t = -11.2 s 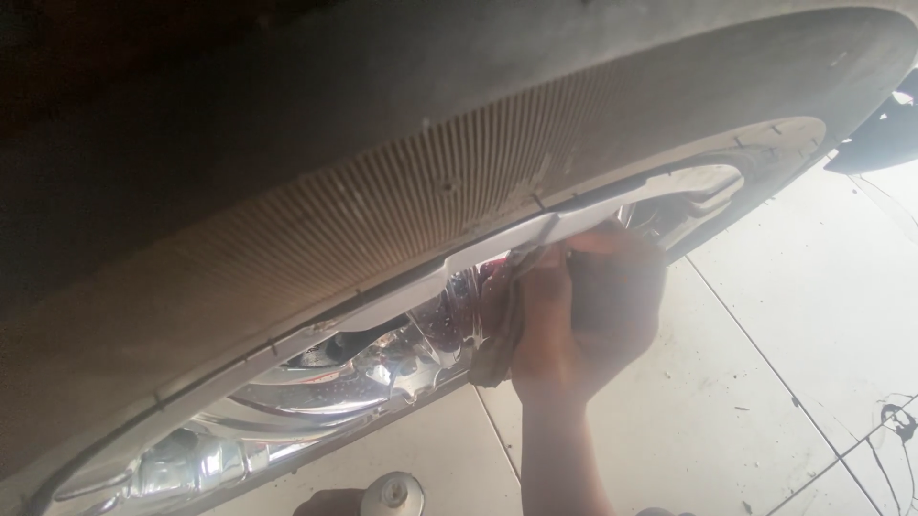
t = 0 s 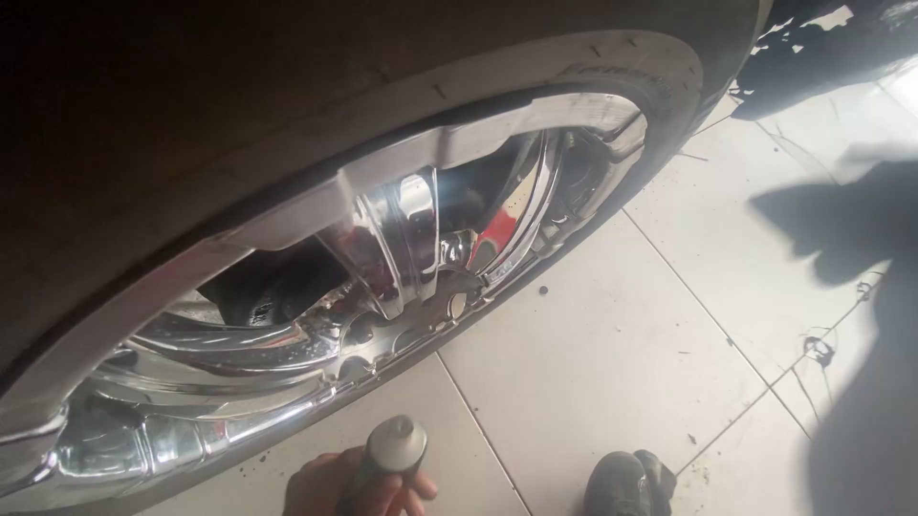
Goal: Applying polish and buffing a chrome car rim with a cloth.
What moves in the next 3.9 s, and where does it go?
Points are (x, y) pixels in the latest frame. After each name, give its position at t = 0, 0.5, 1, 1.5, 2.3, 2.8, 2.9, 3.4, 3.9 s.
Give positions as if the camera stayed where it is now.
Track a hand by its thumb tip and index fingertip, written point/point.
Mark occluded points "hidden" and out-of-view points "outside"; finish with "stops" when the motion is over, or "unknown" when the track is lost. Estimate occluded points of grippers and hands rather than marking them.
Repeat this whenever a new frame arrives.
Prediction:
green polish tube with white nozzle: (390, 456) (463, 433) (461, 413) (484, 414) (520, 402) (510, 391) (509, 393) (498, 399) (494, 413)
dirty olive-beige cloth: hidden hidden (574, 395) (552, 413) (481, 380) (470, 373) (475, 371) (467, 369) (467, 369)
left hand: (385, 469)/(409, 466) (463, 439)/(478, 428) (474, 416)/(481, 410) (511, 441)/(504, 414) (516, 438)/(518, 421) (503, 408)/(498, 400) (503, 408)/(494, 402) (493, 411)/(489, 399) (490, 412)/(489, 412)
right hand: (745, 265)/(771, 256) (608, 393)/(632, 348) (566, 368)/(566, 377) (536, 415)/(517, 389) (523, 420)/(510, 399) (514, 406)/(502, 389) (510, 411)/(497, 397) (506, 417)/(496, 400) (505, 424)/(500, 379)

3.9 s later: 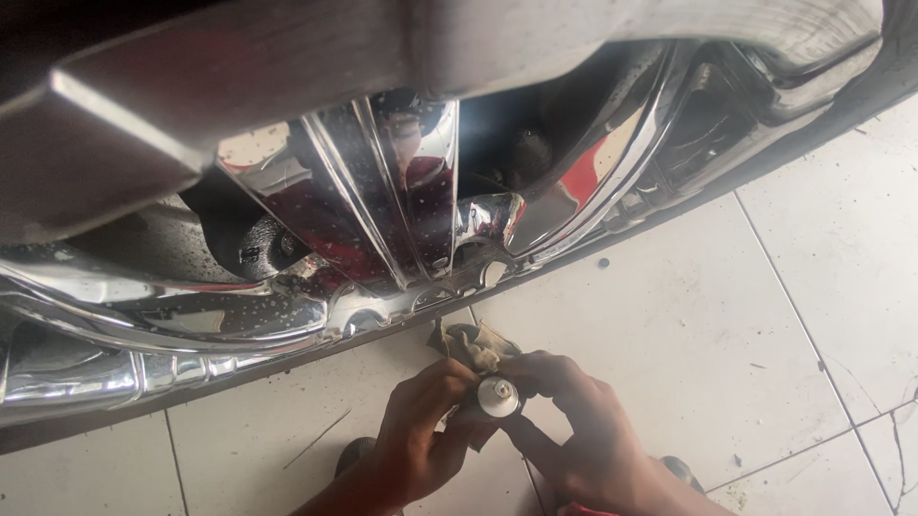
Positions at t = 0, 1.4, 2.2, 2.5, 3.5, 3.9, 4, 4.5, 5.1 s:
green polish tube with white nozzle: (493, 404) (492, 407) (485, 410) (486, 395) (481, 449) (474, 458) stops
dirty olive-beige cloth: (472, 347) (470, 350) (475, 354) (486, 368) (504, 373) stops
left hand: (488, 403)/(487, 402) (490, 412)/(486, 407) (495, 405)/(493, 393) (494, 399)/(492, 385) (486, 442)/(479, 435) (483, 461)/(468, 443) (490, 469)/(470, 447) (480, 459)/(464, 446) (488, 459)/(465, 448)
right hand: (504, 418)/(510, 367) (500, 423)/(503, 368) (596, 330)/(614, 253) (622, 282)/(644, 197) (617, 245)/(639, 184) (617, 243)/(644, 167) (614, 250)/(631, 179) (614, 259)/(619, 194) (562, 298)/(564, 228)

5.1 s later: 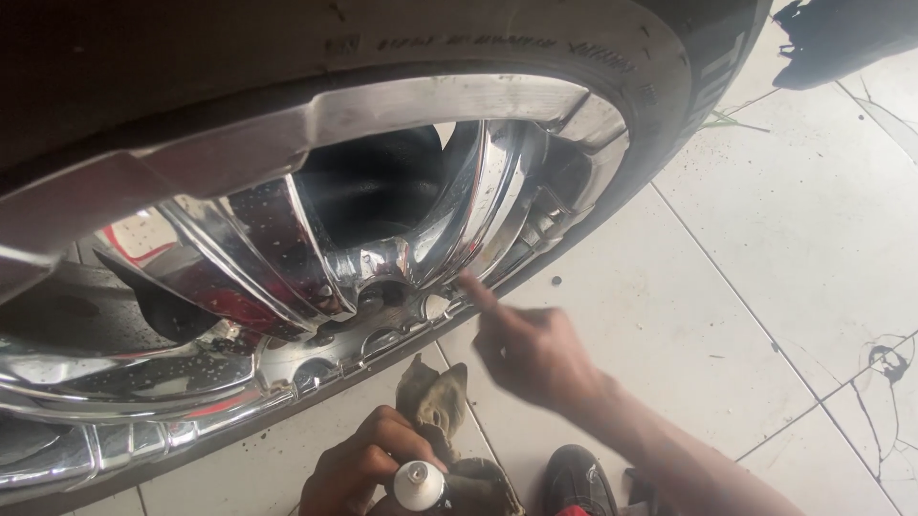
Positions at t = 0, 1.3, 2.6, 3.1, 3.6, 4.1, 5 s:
right hand: (489, 325)/(472, 263) (534, 266)/(537, 190) (519, 272)/(503, 219) (538, 248)/(536, 195) (525, 260)/(521, 204) (495, 300)/(478, 247) (505, 288)/(489, 240)

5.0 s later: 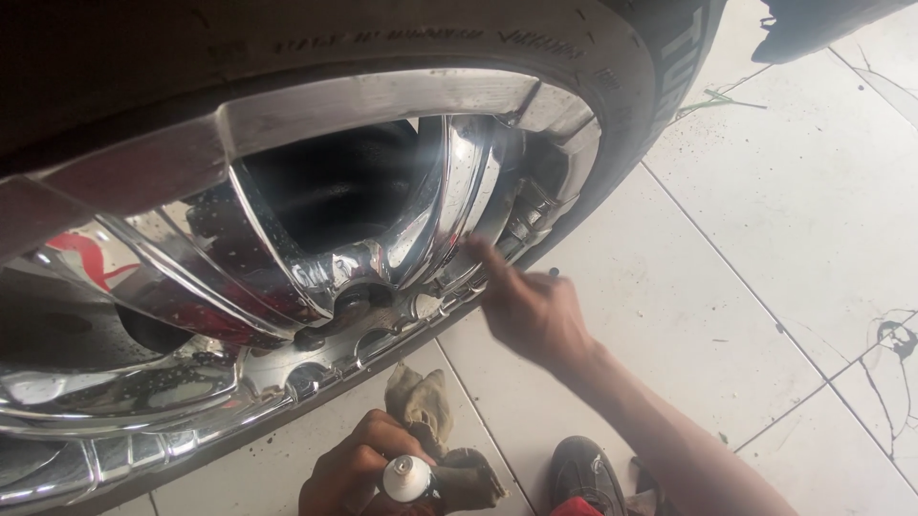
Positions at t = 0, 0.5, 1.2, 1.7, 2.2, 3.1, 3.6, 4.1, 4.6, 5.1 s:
green polish tube with white nozzle: (407, 484) (390, 474) (406, 479) (399, 474) (392, 485) (394, 476) (401, 472) (401, 482) (401, 474) (400, 467)
dirty olive-beige cloth: (423, 416) (419, 413) (534, 173) (528, 160) (528, 165) (495, 246) (436, 286) (453, 274) (467, 259) (465, 266)
left hand: (420, 485)/(405, 474) (402, 460)/(393, 464) (408, 475)/(410, 468) (389, 477)/(401, 456) (391, 491)/(397, 476) (390, 468)/(407, 455) (366, 472)/(401, 453) (412, 485)/(406, 472) (403, 473)/(410, 465) (361, 452)/(394, 438)
right hand: (496, 282)/(475, 235) (476, 373)/(438, 326) (535, 238)/(531, 217) (495, 265)/(468, 260) (512, 253)/(482, 239) (499, 282)/(470, 262) (449, 320)/(422, 305) (446, 304)/(424, 265) (459, 270)/(462, 247) (467, 293)/(450, 271)

